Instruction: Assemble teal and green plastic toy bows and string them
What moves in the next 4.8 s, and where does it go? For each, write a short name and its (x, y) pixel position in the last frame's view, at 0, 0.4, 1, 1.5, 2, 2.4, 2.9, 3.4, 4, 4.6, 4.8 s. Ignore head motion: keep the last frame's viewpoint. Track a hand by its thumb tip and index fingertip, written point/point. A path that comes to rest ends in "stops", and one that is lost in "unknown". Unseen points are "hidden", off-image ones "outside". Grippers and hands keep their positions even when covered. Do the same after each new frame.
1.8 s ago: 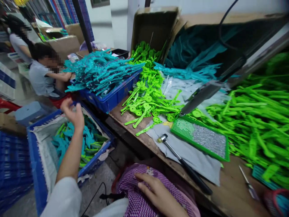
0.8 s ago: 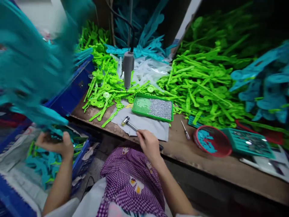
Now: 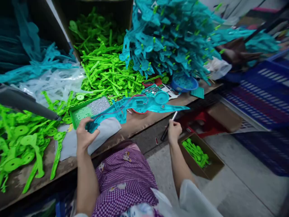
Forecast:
teal plastic bow body with wires: (129, 107) (121, 109) (114, 106) (95, 110) (95, 110) (93, 112) (91, 115) (90, 134) (99, 103) (97, 103) (97, 104)
small hammer with black grip: (169, 127) (165, 114) (162, 116) stops
left hand: (96, 129)/(93, 122) (91, 128)/(89, 122) (107, 133)/(103, 124) (113, 130)/(111, 122) (113, 133)/(112, 123) unknown
right hand: (171, 120)/(170, 123) (164, 110)/(168, 109) (128, 128)/(132, 130) (113, 125)/(114, 126) (103, 123)/(104, 125) unknown

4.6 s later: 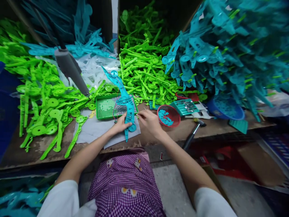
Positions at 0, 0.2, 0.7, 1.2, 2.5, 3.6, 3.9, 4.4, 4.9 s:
teal plastic bow body with wires: (125, 98) (124, 99) (125, 99) (123, 99) (124, 100) (124, 99) (125, 100) (123, 100) (126, 107)
left hand: (133, 123)/(132, 113) (133, 123)/(131, 112) (132, 123)/(131, 112) (132, 123)/(131, 113) (131, 124)/(131, 113) (133, 123)/(131, 113) (132, 124)/(132, 113) (132, 123)/(131, 113) (133, 144)/(131, 125)
right hand: (143, 113)/(141, 113) (131, 114)/(129, 115) (136, 114)/(137, 112) (135, 117)/(138, 116) (131, 117)/(125, 113) (139, 117)/(138, 118) (131, 116)/(129, 115) (130, 120)/(128, 113) (142, 124)/(139, 117)

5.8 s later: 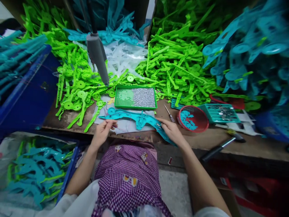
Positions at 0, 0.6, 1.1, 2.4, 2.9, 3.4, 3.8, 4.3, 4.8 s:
teal plastic bow body with wires: (141, 119) (134, 119) (130, 118) (130, 118) (130, 118) (130, 118) (131, 120) (137, 118) (137, 117)
left hand: (112, 122)/(116, 122) (120, 149)/(124, 145) (130, 141)/(132, 144) (103, 108)/(105, 108) (112, 100)/(107, 98) (116, 117)/(116, 114) (117, 123)/(117, 121) (133, 113)/(134, 107) (132, 114)/(136, 109)
right hand: (161, 124)/(154, 119) (122, 119)/(123, 121) (120, 139)/(116, 136) (119, 125)/(114, 117) (116, 101)/(114, 106) (159, 118)/(156, 122) (142, 121)/(141, 122) (151, 117)/(150, 120) (142, 120)/(143, 126)

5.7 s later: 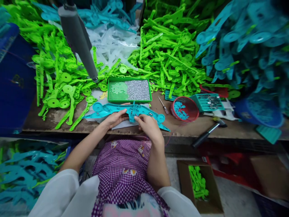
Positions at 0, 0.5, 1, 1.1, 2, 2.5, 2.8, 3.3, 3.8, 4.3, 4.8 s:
teal plastic bow body with wires: (133, 112) (132, 110) (132, 111) (132, 111) (130, 114) (130, 115) (130, 115) (130, 118) stops
left hand: (128, 109)/(132, 108) (129, 112)/(132, 109) (130, 115)/(132, 114) (130, 114)/(132, 112) (124, 122)/(127, 119) (126, 116)/(128, 113) (122, 113)/(122, 109) (122, 115)/(123, 111) (120, 114)/(117, 106) (120, 117)/(119, 107) (90, 108)/(80, 105)
right hand: (136, 117)/(137, 121) (139, 113)/(138, 116) (137, 115)/(135, 115) (137, 114)/(135, 115) (135, 113)/(134, 115) (136, 116)/(134, 113) (142, 113)/(138, 111) (135, 118)/(135, 118) (135, 119)/(136, 116) (134, 119)/(135, 117) (134, 116)/(134, 115)

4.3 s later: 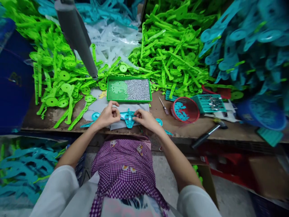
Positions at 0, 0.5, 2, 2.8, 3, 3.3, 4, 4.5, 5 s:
teal plastic bow body with wires: (129, 118) (128, 117) (128, 116) (126, 118) (125, 118) (122, 118) stops
left hand: (118, 117)/(118, 107) (87, 107)/(77, 105) (80, 121)/(78, 119) (86, 122)/(86, 114) (91, 124)/(92, 116) (86, 109)/(87, 107) (79, 114)/(77, 110) (77, 112)/(79, 109) (71, 107)/(73, 107)
right hand: (133, 118)/(133, 116) (132, 116)/(133, 115) (113, 119)/(109, 113) (93, 123)/(89, 119) (94, 123)/(89, 116) (97, 104)/(97, 106) (94, 106)/(91, 101) (111, 108)/(110, 101) (87, 98)/(87, 96)

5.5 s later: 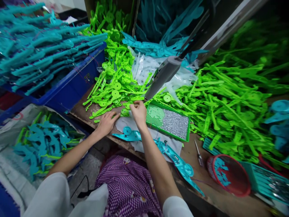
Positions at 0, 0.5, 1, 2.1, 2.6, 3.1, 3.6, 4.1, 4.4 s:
teal plastic bow body with wires: (159, 145) (159, 145) (159, 145) (157, 151) (157, 152) (161, 153) (162, 155) (160, 155) (159, 152)
green plastic bow limb with round hub: (134, 108) (140, 115) (133, 126) (128, 122) (126, 122) (128, 117) (128, 123) stops
left hand: (115, 119)/(121, 114) (127, 114)/(133, 110) (127, 115)/(129, 111) (123, 136)/(121, 136) (121, 140)/(119, 131) (137, 128)/(137, 128) (133, 120)/(135, 121) (125, 126)/(124, 126) (121, 122)/(120, 122)
right hand: (131, 104)/(132, 102) (146, 120)/(144, 119) (137, 132)/(135, 131) (131, 125)/(131, 127) (130, 128)/(129, 127) (142, 138)/(143, 137) (153, 147)/(150, 146) (150, 145)/(146, 144) (149, 145)/(146, 144)

